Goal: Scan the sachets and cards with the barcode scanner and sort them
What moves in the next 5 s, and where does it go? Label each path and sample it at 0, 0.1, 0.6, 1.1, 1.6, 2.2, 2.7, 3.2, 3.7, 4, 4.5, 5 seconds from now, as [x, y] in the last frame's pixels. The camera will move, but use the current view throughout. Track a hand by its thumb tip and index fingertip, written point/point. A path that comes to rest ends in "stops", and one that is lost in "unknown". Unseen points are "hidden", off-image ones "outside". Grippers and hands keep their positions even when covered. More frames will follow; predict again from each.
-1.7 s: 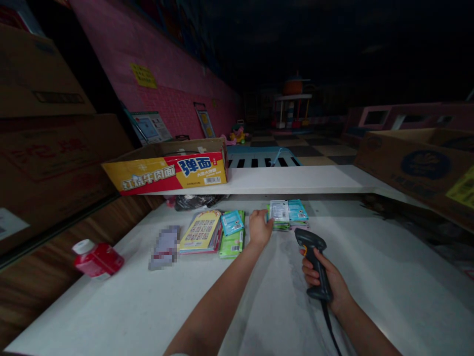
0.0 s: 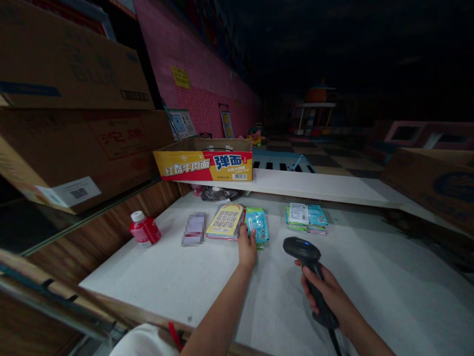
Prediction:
black barcode scanner: [310, 269] [308, 269] [309, 267] [337, 262] [337, 258] [335, 257] [335, 256] [337, 259] [339, 262] [339, 262] [338, 262] [310, 270]
blue sachet: [257, 227] [256, 228] [256, 227] [271, 230] [299, 209] [306, 209] [310, 209] stops
left hand: [253, 230]/[253, 230] [253, 230]/[253, 229] [253, 230]/[253, 229] [269, 230]/[267, 232] [302, 212]/[300, 211] [307, 214]/[305, 210] [311, 219]/[309, 212] [274, 236]/[274, 227] [262, 242]/[260, 237] [260, 242]/[253, 231] [256, 240]/[253, 231] [250, 236]/[249, 233]
right hand: [300, 267]/[298, 265] [297, 268]/[295, 268] [299, 265]/[297, 267] [336, 251]/[325, 254] [336, 248]/[326, 252] [335, 246]/[324, 250] [335, 246]/[324, 250] [334, 251]/[326, 253] [336, 255]/[329, 254] [336, 256]/[329, 255] [335, 255]/[328, 255] [300, 268]/[300, 264]

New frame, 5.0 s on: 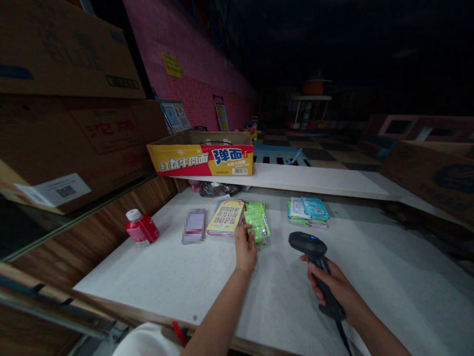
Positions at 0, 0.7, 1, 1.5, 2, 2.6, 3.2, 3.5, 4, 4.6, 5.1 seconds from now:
black barcode scanner: [316, 264] [315, 262] [334, 254] [336, 250] [334, 248] [336, 250] [336, 250] [336, 251] [331, 261] [313, 269] [334, 256]
green sachet: [258, 225] [257, 226] [263, 224] [293, 203] [298, 200] stops
green sachet: [256, 208] [256, 208] [256, 208] [256, 208] [256, 208] [256, 208] [258, 207] [262, 214] [260, 226] stops
left hand: [252, 232]/[251, 228] [252, 231]/[251, 227] [260, 231]/[260, 225] [290, 201]/[286, 201] [295, 203]/[293, 200] [291, 209]/[289, 203] [261, 212]/[251, 202] [258, 216]/[256, 216] [255, 229]/[255, 232] stops
right hand: [306, 262]/[304, 259] [306, 259]/[303, 259] [330, 248]/[321, 251] [336, 241]/[325, 245] [334, 240]/[322, 243] [335, 242]/[324, 245] [334, 244]/[325, 246] [334, 244]/[324, 246] [324, 254]/[315, 256] [300, 268]/[302, 271] [331, 247]/[322, 251]

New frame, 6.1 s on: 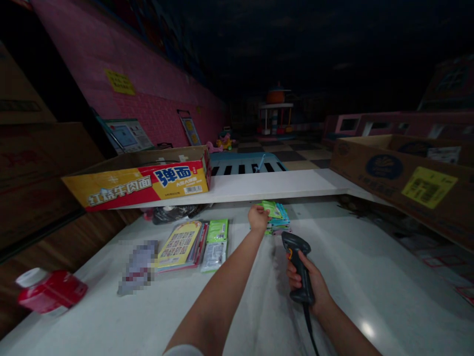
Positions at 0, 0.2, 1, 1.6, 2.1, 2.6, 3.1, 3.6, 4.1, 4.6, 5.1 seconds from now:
black barcode scanner: [298, 262] [299, 261] [298, 262] [301, 265] [301, 266] [301, 267] [295, 271] [265, 307] [275, 295] [300, 273] [299, 269]
white sachet: [213, 256] [213, 256] [213, 256] [213, 256] [208, 260] [213, 262] [213, 267] [209, 268] [211, 267] [217, 261] [250, 220]
left hand: [271, 210]/[266, 209] [267, 213]/[264, 211] [270, 224]/[270, 214] [220, 263]/[220, 253] [221, 263]/[219, 260] [228, 266]/[218, 253] [217, 262]/[213, 252] [213, 262]/[211, 254] [214, 262]/[210, 253] [216, 260]/[215, 261] [251, 225]/[248, 220]
right hand: [297, 252]/[289, 258] [297, 251]/[289, 257] [297, 252]/[290, 257] [298, 257]/[292, 260] [300, 260]/[294, 261] [300, 260]/[294, 260] [290, 266]/[285, 268] [251, 320]/[257, 311] [263, 299]/[266, 293] [296, 268]/[293, 272] [294, 262]/[290, 266]

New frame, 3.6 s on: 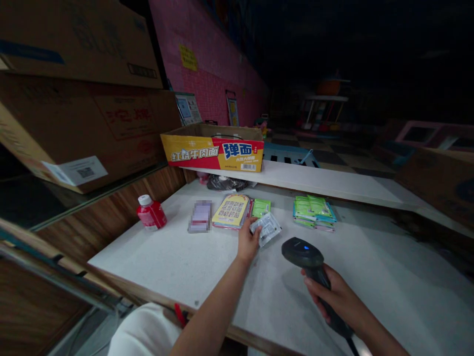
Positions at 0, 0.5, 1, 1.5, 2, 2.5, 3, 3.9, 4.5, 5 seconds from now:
black barcode scanner: [314, 273] [324, 269] [345, 261] [345, 257] [344, 256] [344, 257] [345, 258] [344, 261] [316, 277] [319, 275]
white sachet: [266, 228] [266, 229] [269, 226] [304, 202] [310, 198] [309, 198] [281, 210] stops
green sachet: hidden hidden hidden [258, 225] [258, 225] [258, 225] [260, 223] [273, 235] [264, 223] [264, 223]
left hand: [259, 227]/[258, 220] [260, 227]/[257, 220] [262, 226]/[261, 227] [301, 207]/[295, 202] [305, 205]/[303, 195] [305, 209]/[302, 201] [270, 232]/[268, 222] [268, 235]/[265, 219] [260, 225]/[257, 226] [259, 225]/[257, 226]
right hand: [304, 277]/[303, 274] [314, 266]/[310, 265] [343, 255]/[336, 258] [342, 250]/[334, 253] [342, 248]/[332, 251] [341, 248]/[332, 251] [342, 250]/[334, 253] [341, 254]/[334, 255] [304, 276]/[302, 275] [306, 275]/[305, 274]

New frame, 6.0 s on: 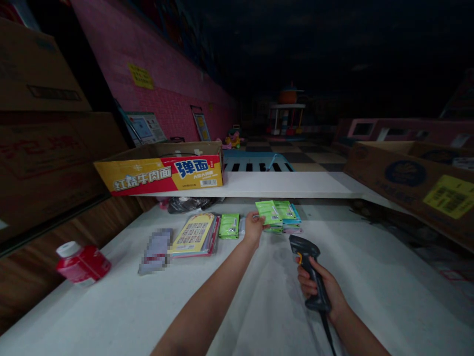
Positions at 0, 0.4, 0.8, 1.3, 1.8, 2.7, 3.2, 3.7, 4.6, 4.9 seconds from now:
white sachet: [243, 226] [243, 226] [243, 226] [243, 226] [250, 226] [260, 226] [280, 206] stops
left hand: [266, 214]/[260, 214] [267, 212]/[265, 211] [265, 213]/[268, 211] [262, 217]/[263, 214] [256, 239]/[254, 232] [257, 230]/[254, 231] [277, 206]/[273, 205] unknown

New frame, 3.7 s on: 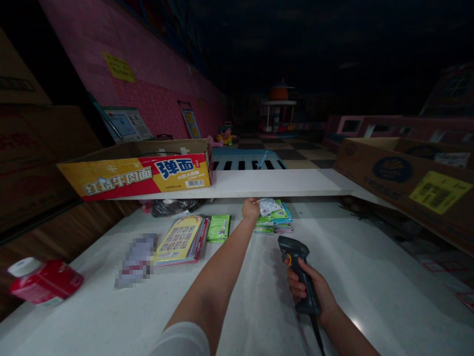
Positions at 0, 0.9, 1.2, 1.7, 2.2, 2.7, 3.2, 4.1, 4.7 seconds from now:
black barcode scanner: [300, 268] [300, 269] [300, 270] [302, 272] [293, 284] [268, 301] [288, 278] [298, 263] [298, 262]
green sachet: [218, 226] [218, 226] [218, 226] [224, 240] [219, 246] [213, 246] [219, 246] [264, 211] [266, 208]
right hand: [297, 259]/[289, 264] [297, 261]/[290, 263] [297, 263]/[291, 266] [298, 265]/[295, 268] [284, 275]/[282, 278] [251, 302]/[258, 302] [278, 276]/[276, 273] [295, 255]/[286, 258] [294, 255]/[286, 258]

